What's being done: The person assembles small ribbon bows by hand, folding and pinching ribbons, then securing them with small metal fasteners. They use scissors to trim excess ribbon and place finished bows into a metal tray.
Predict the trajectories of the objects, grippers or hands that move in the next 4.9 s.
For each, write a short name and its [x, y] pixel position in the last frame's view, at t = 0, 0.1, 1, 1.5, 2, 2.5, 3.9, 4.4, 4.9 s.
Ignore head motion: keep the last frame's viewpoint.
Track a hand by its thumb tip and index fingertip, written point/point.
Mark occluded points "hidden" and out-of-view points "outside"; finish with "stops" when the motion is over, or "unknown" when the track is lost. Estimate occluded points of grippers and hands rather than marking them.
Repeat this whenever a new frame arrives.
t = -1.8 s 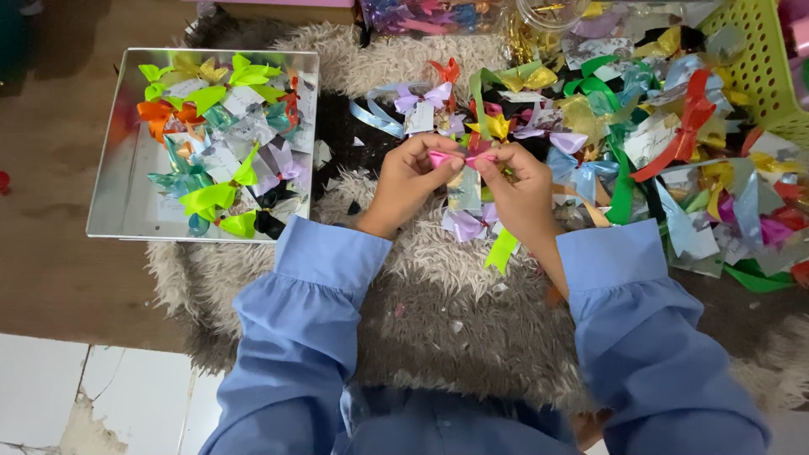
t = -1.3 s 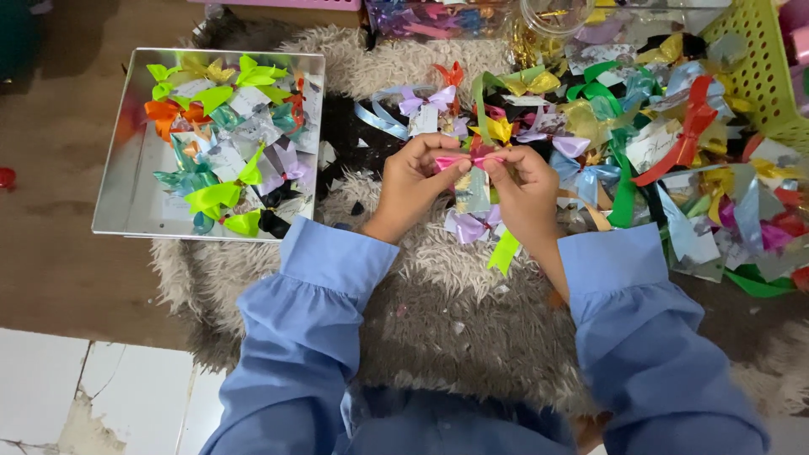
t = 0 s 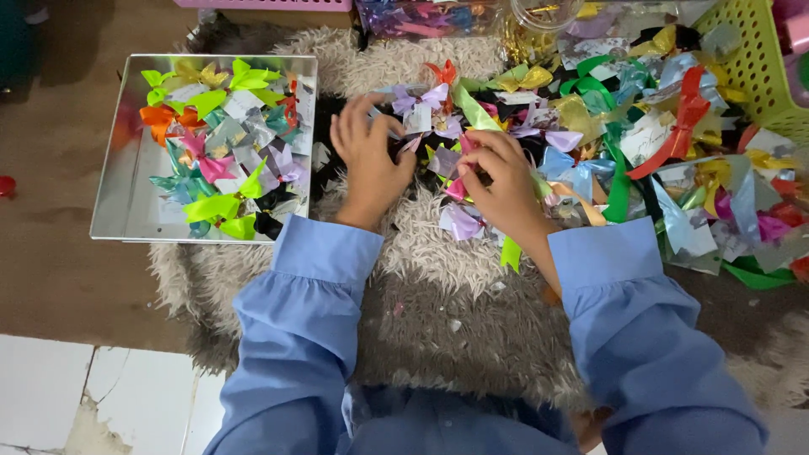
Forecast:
lavender ribbon bow with tag: [420, 100] [420, 100] [470, 118] [473, 135] [469, 147] [472, 143] [464, 157] [455, 158] [453, 156]
left hand: [407, 154]/[399, 139] [420, 160]/[414, 158] [436, 149]/[440, 130] [474, 189]/[477, 185] [439, 154]/[435, 134] [450, 165]/[444, 137] [453, 162]/[451, 145] [445, 157]/[447, 146] [447, 155]/[440, 147]
right hand: [462, 166]/[463, 162] [461, 167]/[464, 164] [480, 150]/[485, 145] [492, 154]/[490, 171] [479, 157]/[493, 170] [483, 155]/[491, 176] [477, 159]/[485, 144] [473, 162]/[482, 150] [470, 163]/[469, 158]

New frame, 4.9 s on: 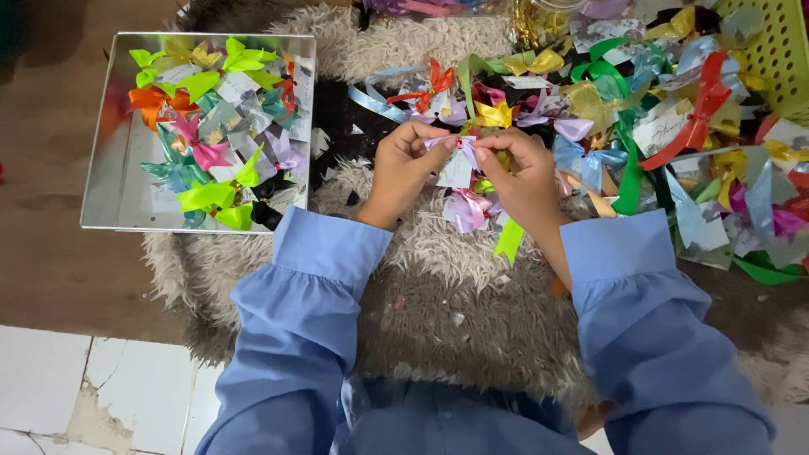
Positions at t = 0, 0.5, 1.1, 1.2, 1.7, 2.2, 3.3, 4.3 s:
lavender ribbon bow with tag: [458, 144] [458, 144] [466, 141] [466, 141] [456, 141] [405, 113] [403, 103] [417, 117]
long peach ribbon: [594, 198] [594, 198] [594, 198] [594, 198] [594, 198] [585, 248] [572, 216] [562, 75]
left hand: [451, 143]/[444, 134] [450, 141]/[442, 134] [430, 153]/[445, 114] [432, 156]/[449, 112] [451, 135]/[447, 112] [393, 105]/[392, 99] [388, 107]/[382, 95] [401, 111]/[388, 93]
right hand: [476, 151]/[475, 146] [479, 151]/[484, 131] [489, 147]/[496, 141] [492, 146]/[498, 140] [481, 149]/[487, 128] [556, 113]/[556, 110] [566, 184]/[558, 193] [599, 150]/[607, 132]

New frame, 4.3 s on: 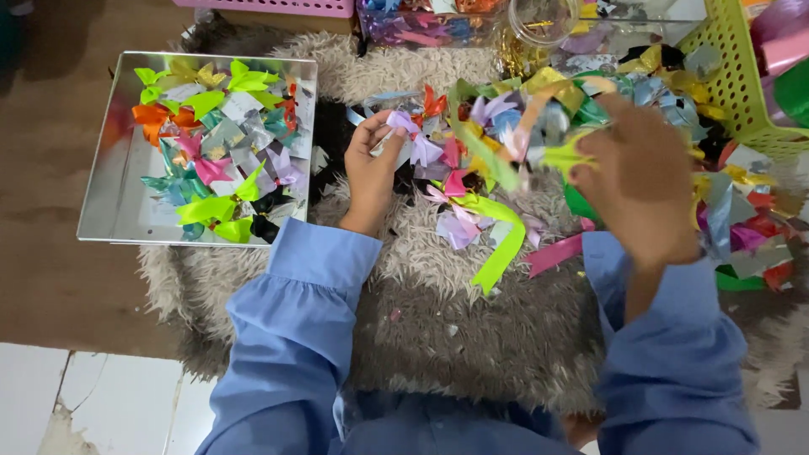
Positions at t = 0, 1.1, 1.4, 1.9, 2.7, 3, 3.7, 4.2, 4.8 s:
lavender ribbon bow with tag: [412, 136] [460, 169] [468, 170] [467, 162] [406, 124] stops
lime-green handled scissors: [559, 157] [503, 161] [501, 168] [510, 167] [471, 180] [451, 191] stops
long peach ribbon: [546, 101] [543, 140] stops
left hand: [398, 130]/[385, 113] [452, 166]/[453, 153] [459, 172]/[467, 162] [465, 171]/[462, 140] [396, 132]/[388, 124] [397, 133]/[386, 123] [408, 139]/[396, 129] [405, 137]/[395, 128] [401, 134]/[390, 124]
right hand: [579, 169]/[586, 153] [479, 168]/[485, 164] [468, 176]/[504, 149] [483, 167]/[511, 152] [462, 180]/[466, 208] [437, 212]/[447, 210] stops

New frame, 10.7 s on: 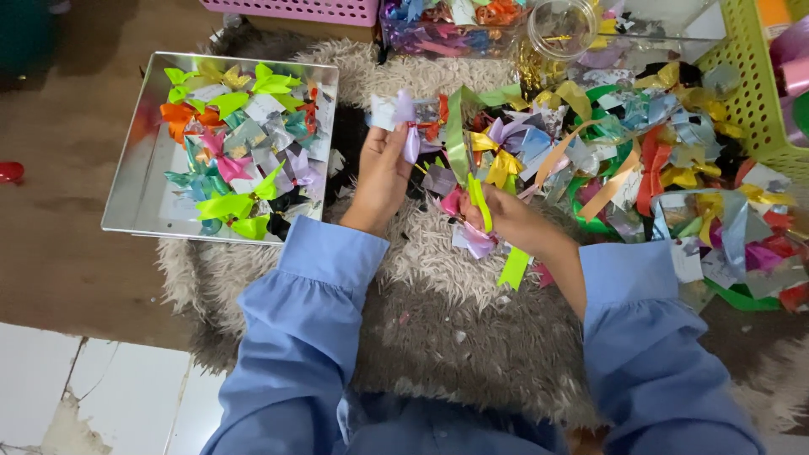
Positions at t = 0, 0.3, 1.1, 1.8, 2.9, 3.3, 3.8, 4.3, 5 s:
lavender ribbon bow with tag: [406, 125] [402, 117] [412, 118] [420, 119] [444, 134] [442, 140] [432, 137] [436, 139] [438, 141]
left hand: [405, 122]/[402, 120] [398, 119]/[401, 115] [414, 125]/[407, 124] [431, 131]/[425, 133] [443, 157]/[432, 125] [449, 149]/[435, 135] [436, 140]/[429, 128] [439, 146]/[432, 134] [443, 146]/[435, 134]
right hand: [466, 214]/[476, 219] [466, 209]/[475, 216] [458, 218]/[464, 222] [457, 217]/[460, 219] [460, 216]/[468, 219] [460, 213]/[467, 217] [453, 224]/[459, 220] [454, 221]/[460, 217] [459, 216]/[460, 213]

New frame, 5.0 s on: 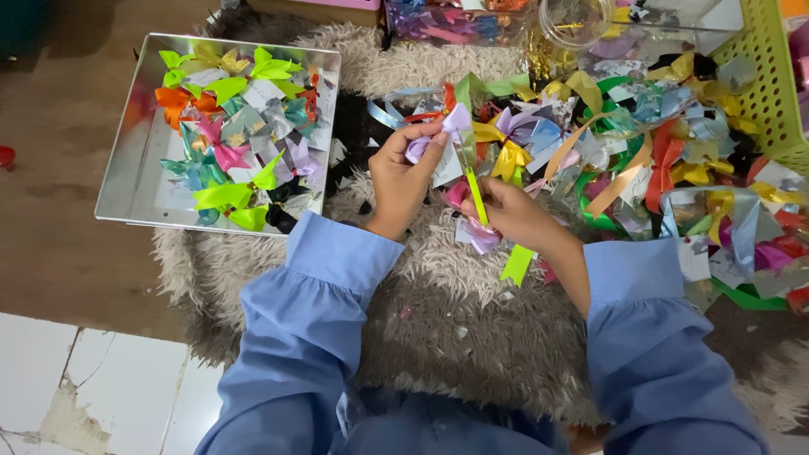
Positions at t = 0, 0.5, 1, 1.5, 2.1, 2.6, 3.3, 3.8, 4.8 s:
lavender ribbon bow with tag: [442, 131] [439, 130] [444, 133] [442, 131] [418, 114] [469, 155] [308, 129] [276, 200] [276, 200]
lime-green handled scissors: [471, 181] [470, 181] [473, 182] [472, 182] [479, 182] [521, 171] [523, 167] [528, 165] [594, 132]
left hand: [448, 136]/[440, 124] [442, 134]/[435, 121] [447, 136]/[441, 123] [444, 136]/[435, 116] [417, 119]/[403, 110] [471, 161]/[465, 144] [357, 117]/[333, 84] [457, 159]/[441, 114] [508, 235]/[525, 180]
right hand: [462, 210]/[463, 207] [457, 204]/[466, 212] [462, 205]/[463, 204] [461, 205]/[465, 206] [465, 204]/[471, 199] [489, 171]/[523, 152] [494, 168]/[516, 157] [495, 166]/[523, 151] [568, 124]/[569, 142]

